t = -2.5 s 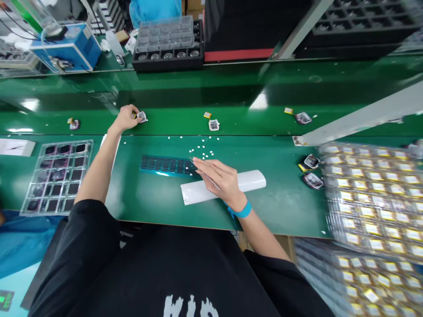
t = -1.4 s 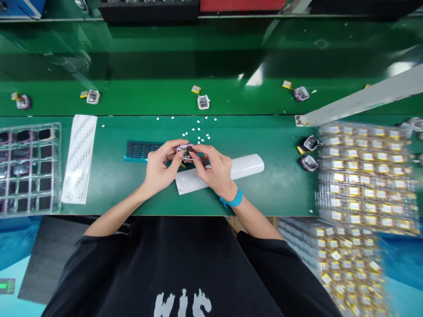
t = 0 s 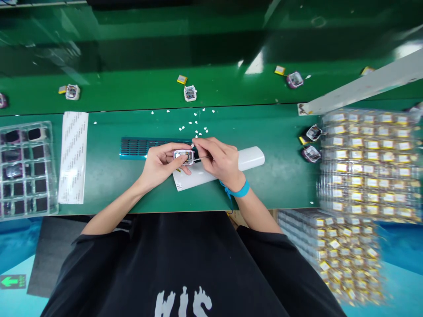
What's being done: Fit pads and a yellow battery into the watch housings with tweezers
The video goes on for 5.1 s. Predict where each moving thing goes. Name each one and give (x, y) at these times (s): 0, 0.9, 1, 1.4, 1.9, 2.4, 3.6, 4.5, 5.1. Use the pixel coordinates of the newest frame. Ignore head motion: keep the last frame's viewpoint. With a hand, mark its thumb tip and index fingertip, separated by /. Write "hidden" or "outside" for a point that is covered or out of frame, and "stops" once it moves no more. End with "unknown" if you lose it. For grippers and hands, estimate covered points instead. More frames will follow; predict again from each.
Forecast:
purple watch housing with yellow battery: (183, 157) (182, 156) (181, 155) (182, 154) (182, 156) (180, 158) (172, 191) (181, 186) (181, 186)
metal tweezers: (200, 159) (201, 160) (201, 161) (197, 165) (189, 174) (204, 149) (199, 170) (207, 176) (209, 174)
left hand: (192, 157)/(192, 150) (191, 153)/(190, 149) (190, 152)/(189, 148) (190, 153)/(186, 146) (187, 155)/(183, 152) (186, 154)/(182, 156) (172, 190)/(178, 186) (191, 197)/(191, 178) (189, 196)/(192, 177)
right hand: (198, 146)/(188, 142) (204, 144)/(192, 136) (213, 138)/(199, 125) (199, 149)/(187, 145) (196, 157)/(181, 148) (186, 150)/(183, 152) (185, 170)/(182, 173) (196, 173)/(187, 181) (197, 173)/(189, 181)

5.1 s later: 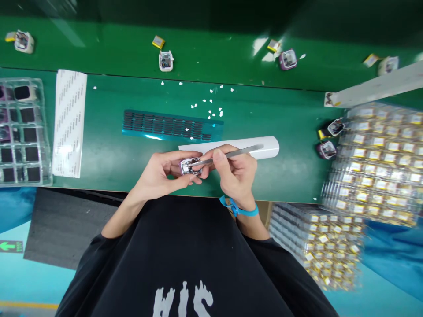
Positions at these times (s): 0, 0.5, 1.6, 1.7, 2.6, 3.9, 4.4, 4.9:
purple watch housing with yellow battery: (190, 166) (191, 164) (190, 159) (191, 154) (200, 149) (179, 114) (178, 120) (181, 120)
metal tweezers: (226, 155) (228, 154) (263, 144) (254, 143) (230, 144) (215, 149) (212, 155) (214, 152)
left hand: (199, 178)/(203, 158) (198, 177)/(203, 153) (194, 156)/(198, 151) (194, 149)/(198, 149) (197, 148)/(206, 143) (185, 110)/(175, 116) (186, 114)/(168, 123) (189, 116)/(171, 125)
right hand: (214, 152)/(200, 161) (216, 148)/(202, 159) (252, 137)/(237, 137) (239, 138)/(229, 136) (218, 140)/(209, 137) (203, 139)/(191, 128) (198, 143)/(182, 134) (199, 144)/(182, 134)

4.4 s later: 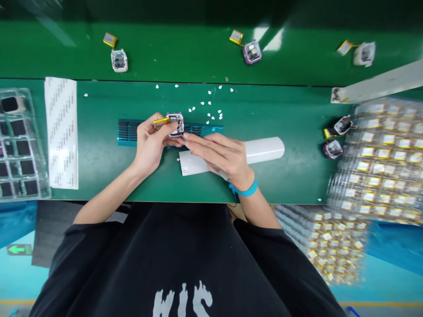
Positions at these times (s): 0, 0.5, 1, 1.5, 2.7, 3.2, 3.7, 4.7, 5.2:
purple watch housing with yellow battery: (175, 124) (177, 125) (176, 125) (176, 123) (64, 19) stops
white watch housing with yellow battery: (120, 61) (120, 61) (120, 61) (120, 61) (120, 61) (120, 61) (120, 61) (77, 37) (190, 124)
metal tweezers: (211, 165) (213, 161) (211, 165) (212, 152) hidden hidden (215, 152) (236, 142) (217, 131)
left hand: (182, 122)/(164, 130) (186, 125)/(168, 133) (184, 121)/(167, 132) (184, 120)/(176, 122) unknown

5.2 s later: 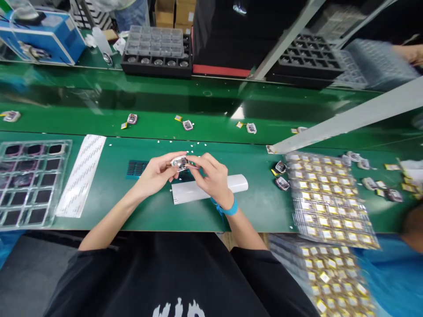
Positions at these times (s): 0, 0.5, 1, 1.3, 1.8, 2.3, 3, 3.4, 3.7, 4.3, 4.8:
white watch housing with yellow battery: (180, 163) (178, 169) (175, 172) (176, 176) (175, 176) (176, 175) (176, 175) (169, 204) (167, 215) (168, 210) (168, 206)
metal tweezers: (196, 167) (194, 175) (193, 178) (193, 179) (192, 174) (186, 184) (196, 167) (220, 178) (199, 191) (197, 190) (195, 188)
left hand: (183, 170)/(190, 155) (179, 172)/(189, 162) (185, 174)/(186, 170) (186, 174)/(186, 175) (184, 175)/(182, 168) (183, 174)/(179, 167) (183, 171)/(175, 172) (178, 198)/(178, 198) (173, 211)/(174, 211) (172, 205)/(174, 204) (171, 203)/(173, 202)
right hand: (189, 165)/(182, 159) (185, 170)/(179, 167) (186, 169)/(179, 169) (189, 169)/(180, 168) (196, 166)/(182, 158) (190, 170)/(180, 167) (179, 166)/(178, 168) (219, 169)/(196, 179) (187, 189)/(185, 198) stops

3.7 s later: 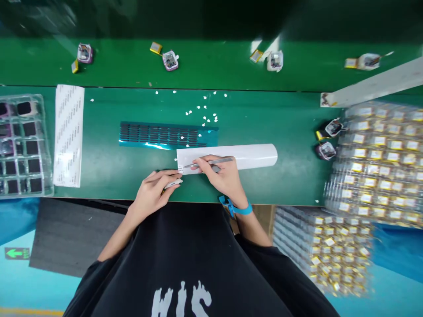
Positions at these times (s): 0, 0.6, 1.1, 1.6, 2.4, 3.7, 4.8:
white watch housing with yellow battery: (173, 183) (174, 178) (173, 175) (181, 173) (187, 175) (197, 155) (170, 115)
metal tweezers: (210, 162) (208, 160) (206, 158) (227, 156) (226, 159) (224, 148) (198, 159)
left hand: (178, 183)/(180, 183) (176, 176)/(179, 176) (175, 174)/(178, 173) (191, 181)/(191, 166) (197, 186)/(201, 164) (192, 154)/(201, 152) (172, 117)/(165, 119)
right hand: (195, 160)/(192, 169) (195, 157)/(191, 169) (194, 156)/(191, 170) (215, 150)/(202, 161) (210, 154)/(197, 165) (213, 146)/(206, 144) (187, 149)/(173, 145)

